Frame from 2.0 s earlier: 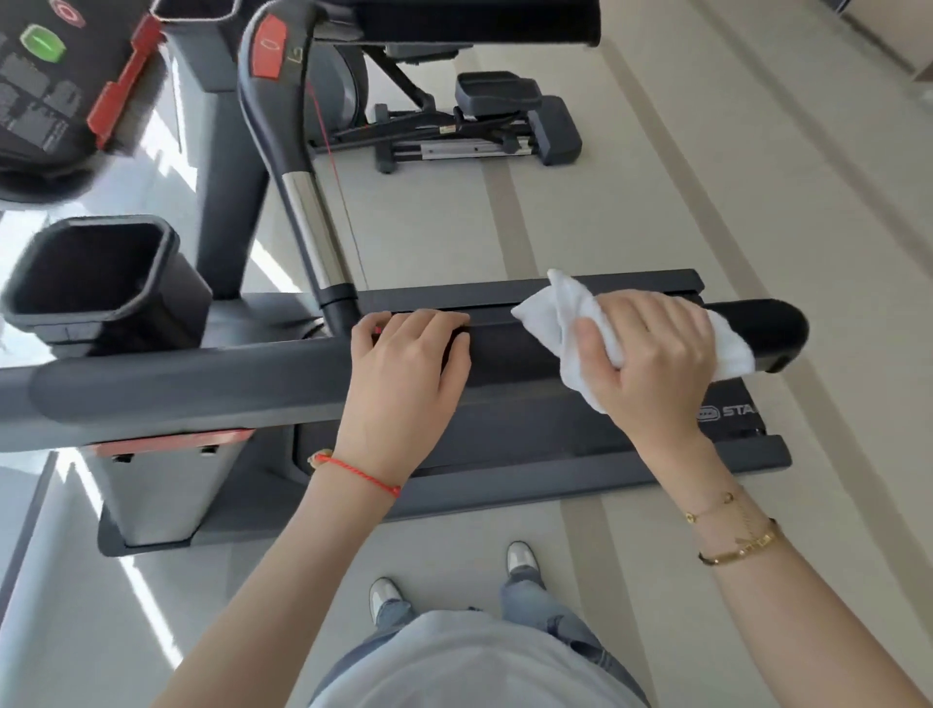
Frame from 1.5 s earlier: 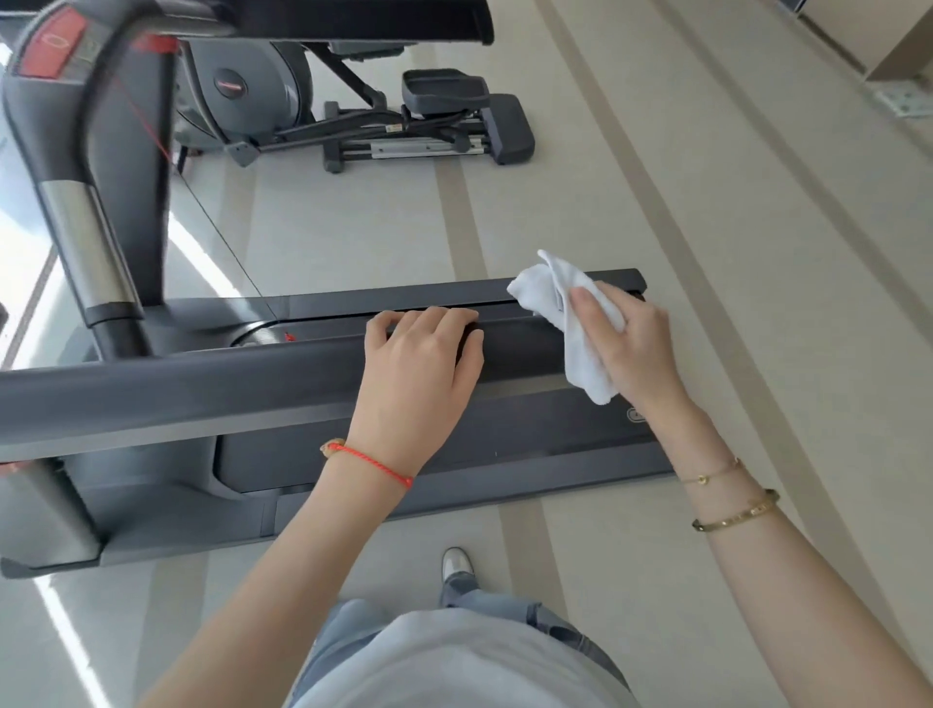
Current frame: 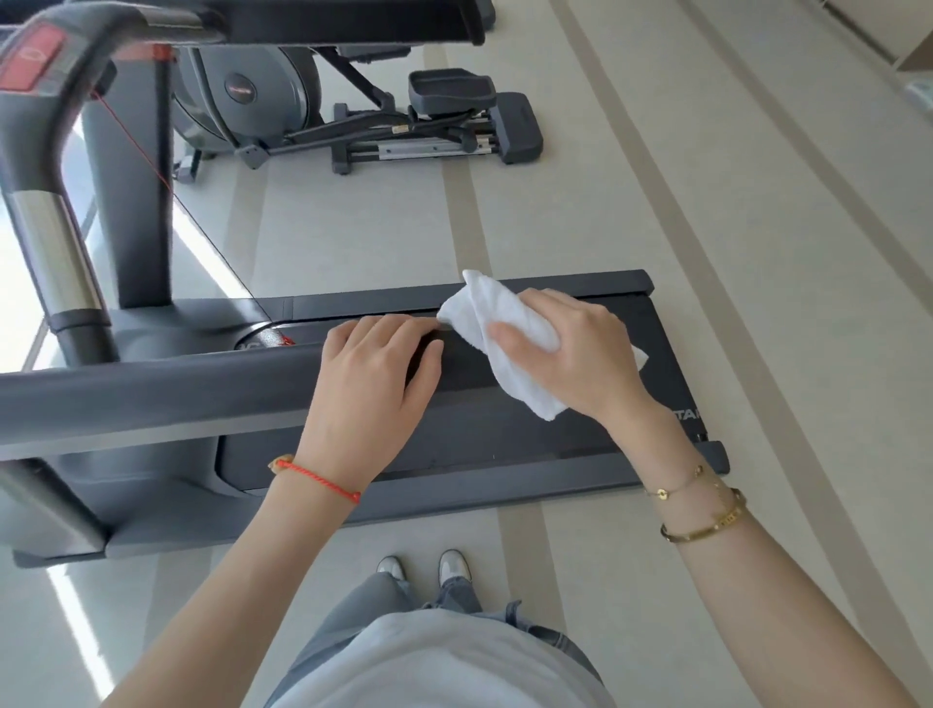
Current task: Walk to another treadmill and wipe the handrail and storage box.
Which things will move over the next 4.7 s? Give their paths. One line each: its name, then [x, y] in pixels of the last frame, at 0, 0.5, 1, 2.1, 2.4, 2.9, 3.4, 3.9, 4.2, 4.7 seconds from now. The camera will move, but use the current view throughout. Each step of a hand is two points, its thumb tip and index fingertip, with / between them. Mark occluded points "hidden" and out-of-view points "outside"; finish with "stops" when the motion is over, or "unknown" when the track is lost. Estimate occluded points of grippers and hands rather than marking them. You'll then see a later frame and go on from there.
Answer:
white cleaning cloth: [503, 328] [417, 341] [151, 368] outside outside outside outside outside outside outside
left hand: [425, 341]/[432, 331] [265, 353]/[282, 345] [18, 378]/[54, 366] outside outside outside outside outside stops
right hand: [494, 318]/[511, 320] [403, 329]/[442, 328] [111, 352]/[191, 348] outside outside outside outside outside outside outside

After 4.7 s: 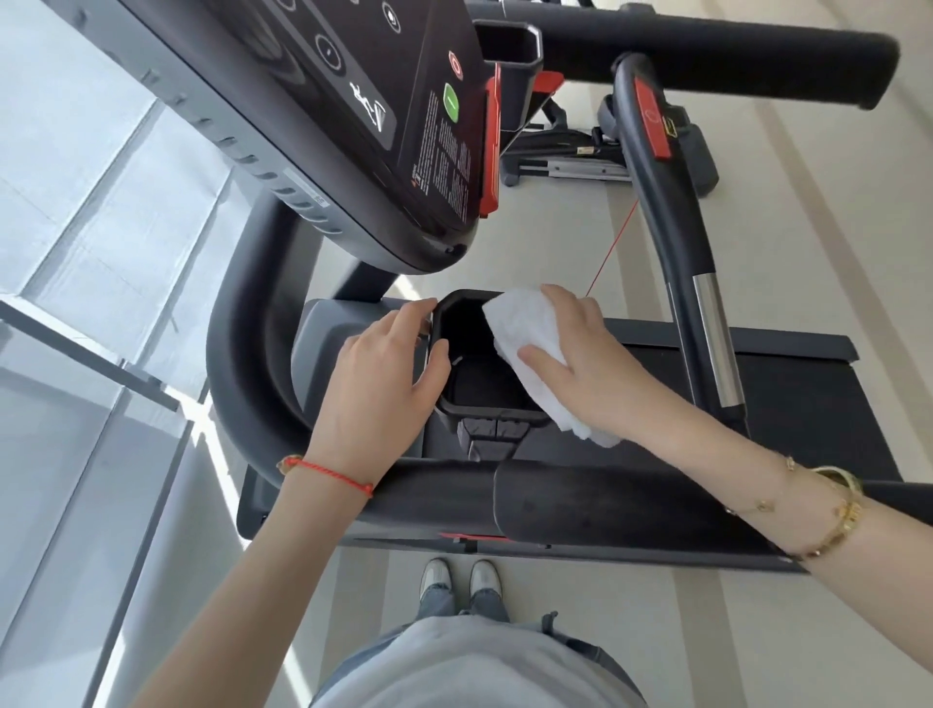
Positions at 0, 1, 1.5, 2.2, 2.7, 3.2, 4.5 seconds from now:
white cleaning cloth: [531, 339] [532, 338] [530, 333] [483, 311] [511, 325] [561, 374] [534, 405]
right hand: [524, 337]/[533, 283] [526, 335]/[532, 278] [525, 334]/[527, 283] [475, 307]/[451, 278] [499, 302]/[490, 286] [563, 364]/[562, 321] [569, 410]/[537, 388]

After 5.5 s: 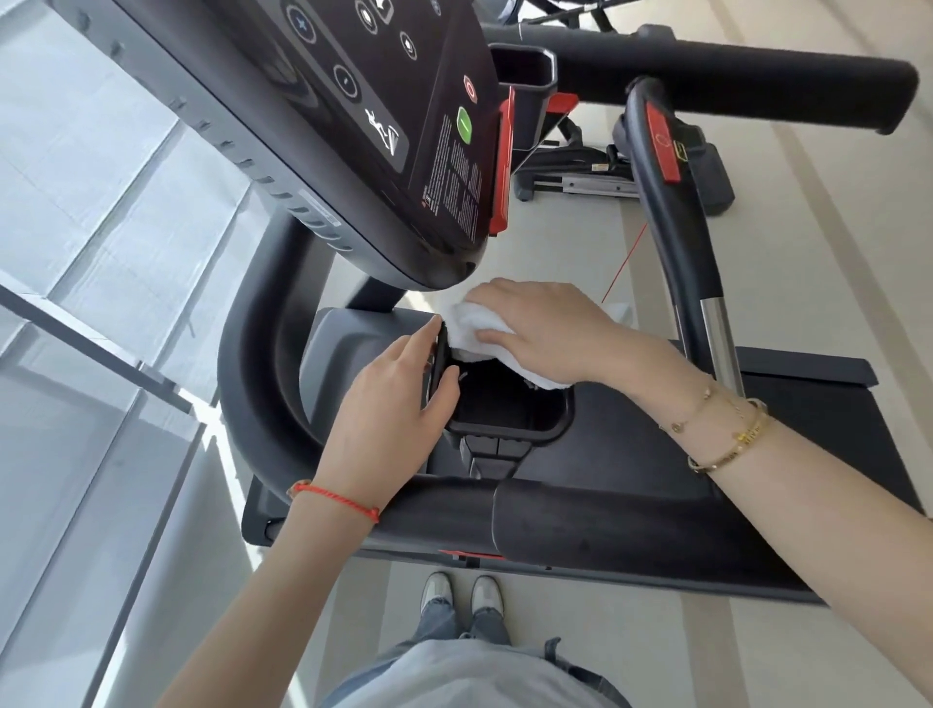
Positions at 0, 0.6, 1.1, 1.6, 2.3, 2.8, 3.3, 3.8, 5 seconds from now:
white cleaning cloth: [485, 330] [483, 328] [485, 330] [486, 329] [541, 382] [541, 377] [532, 344] [530, 349] [484, 442]
left hand: [454, 366]/[444, 312] [455, 366]/[453, 318] [455, 367]/[451, 315] [454, 365]/[446, 312] [451, 359]/[454, 302] [449, 354]/[452, 302] [450, 355]/[451, 305] [451, 353]/[452, 303] [427, 337]/[443, 309]
right hand: [481, 321]/[466, 298] [475, 320]/[460, 298] [478, 319]/[453, 296] [489, 320]/[464, 296] [541, 382]/[568, 321] [538, 369]/[556, 311] [530, 329]/[512, 302] [534, 340]/[531, 300] [470, 443]/[479, 419]

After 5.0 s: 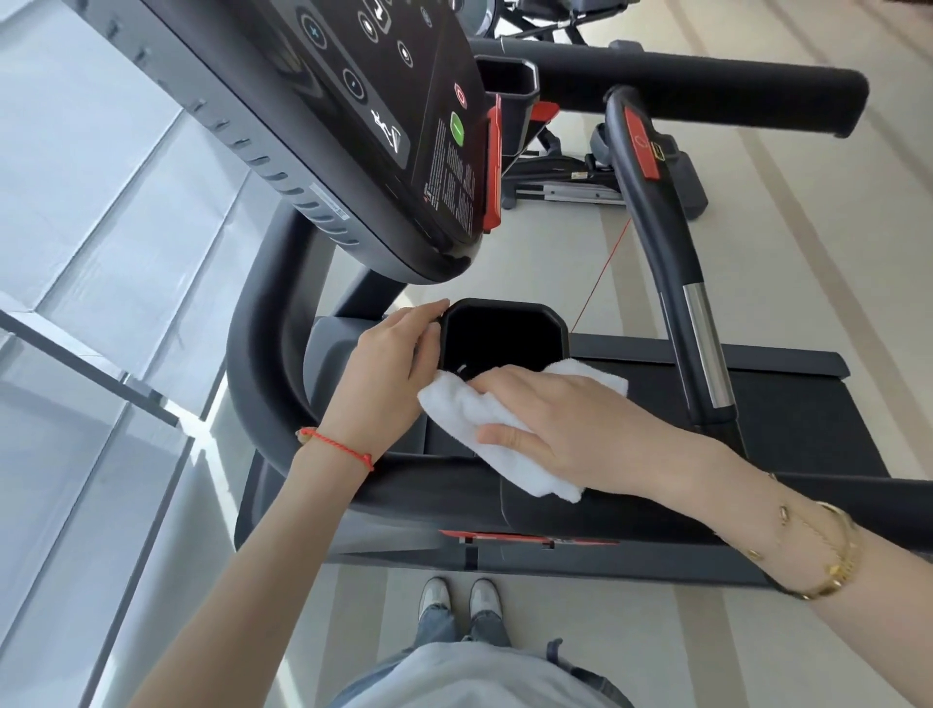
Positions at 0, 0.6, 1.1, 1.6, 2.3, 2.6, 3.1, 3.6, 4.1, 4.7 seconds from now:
white cleaning cloth: [488, 420] [526, 421] [496, 325] [499, 320] [488, 320] [522, 332] [529, 331] [537, 354] [540, 361] [526, 339]
left hand: [429, 325]/[443, 298] [435, 332]/[447, 301] [446, 335]/[447, 298] stops
right hand: [476, 420]/[482, 401] [543, 418]/[537, 411] [488, 327]/[486, 292] [490, 315]/[467, 289] [479, 314]/[466, 291] [524, 317]/[507, 290] [529, 315]/[514, 291] [537, 349]/[549, 300] [536, 359]/[552, 308] [529, 330]/[506, 290]

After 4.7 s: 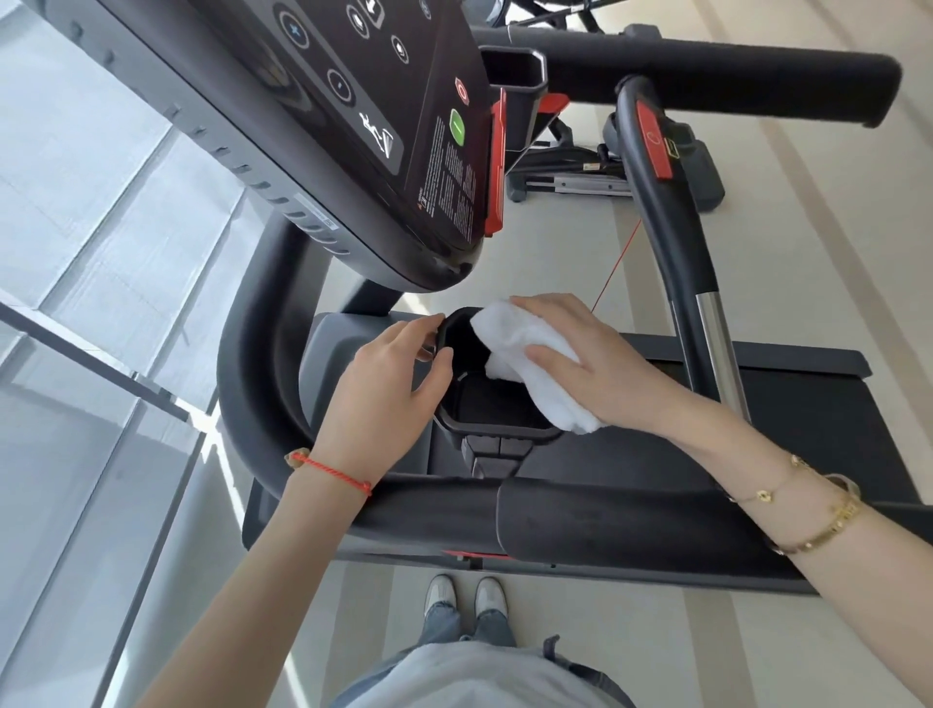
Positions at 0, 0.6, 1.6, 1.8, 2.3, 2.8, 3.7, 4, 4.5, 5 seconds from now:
white cleaning cloth: [528, 350] [530, 343] [530, 350] [538, 377] [545, 376] [478, 444] [540, 427] [521, 338] [528, 345] [532, 361]
right hand: [530, 341]/[507, 299] [530, 323]/[515, 304] [533, 336]/[541, 306] [536, 371]/[555, 328] [555, 358]/[551, 306] [465, 451]/[488, 434] [550, 432]/[526, 389] [530, 323]/[519, 296] [528, 330]/[510, 307] [533, 354]/[545, 304]

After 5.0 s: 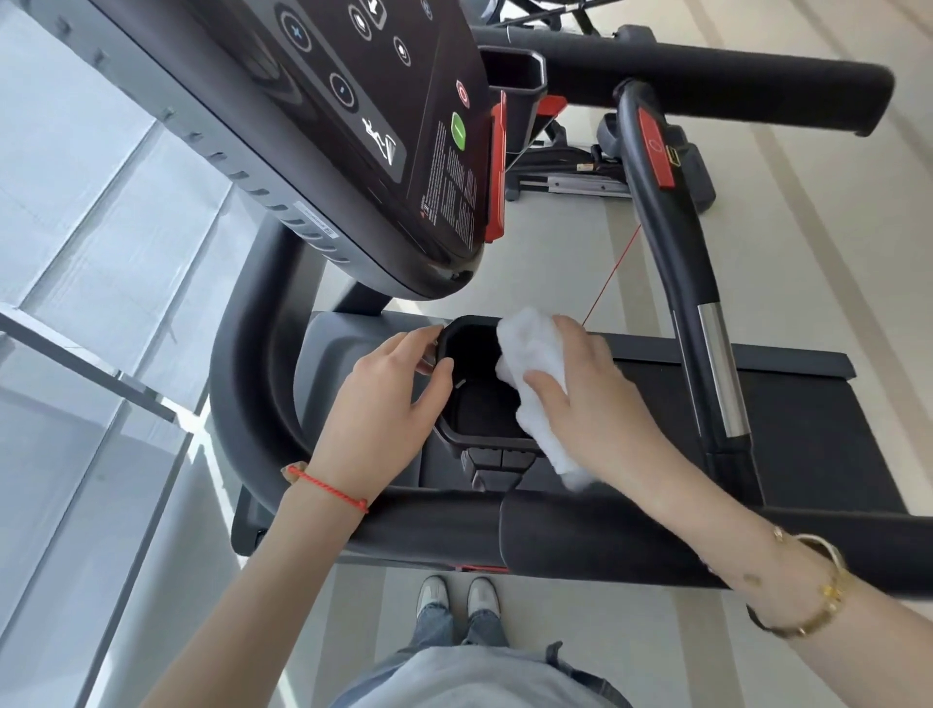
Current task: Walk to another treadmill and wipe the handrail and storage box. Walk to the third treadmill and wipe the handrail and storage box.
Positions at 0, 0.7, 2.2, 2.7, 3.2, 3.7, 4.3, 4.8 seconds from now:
white cleaning cloth: [534, 372] [531, 359] outside outside hidden hidden hidden hidden
left hand: [446, 360]/[445, 322] [445, 362]/[442, 329] outside outside outside unknown
right hand: [534, 365]/[547, 314] [530, 347]/[525, 315] outside outside unknown

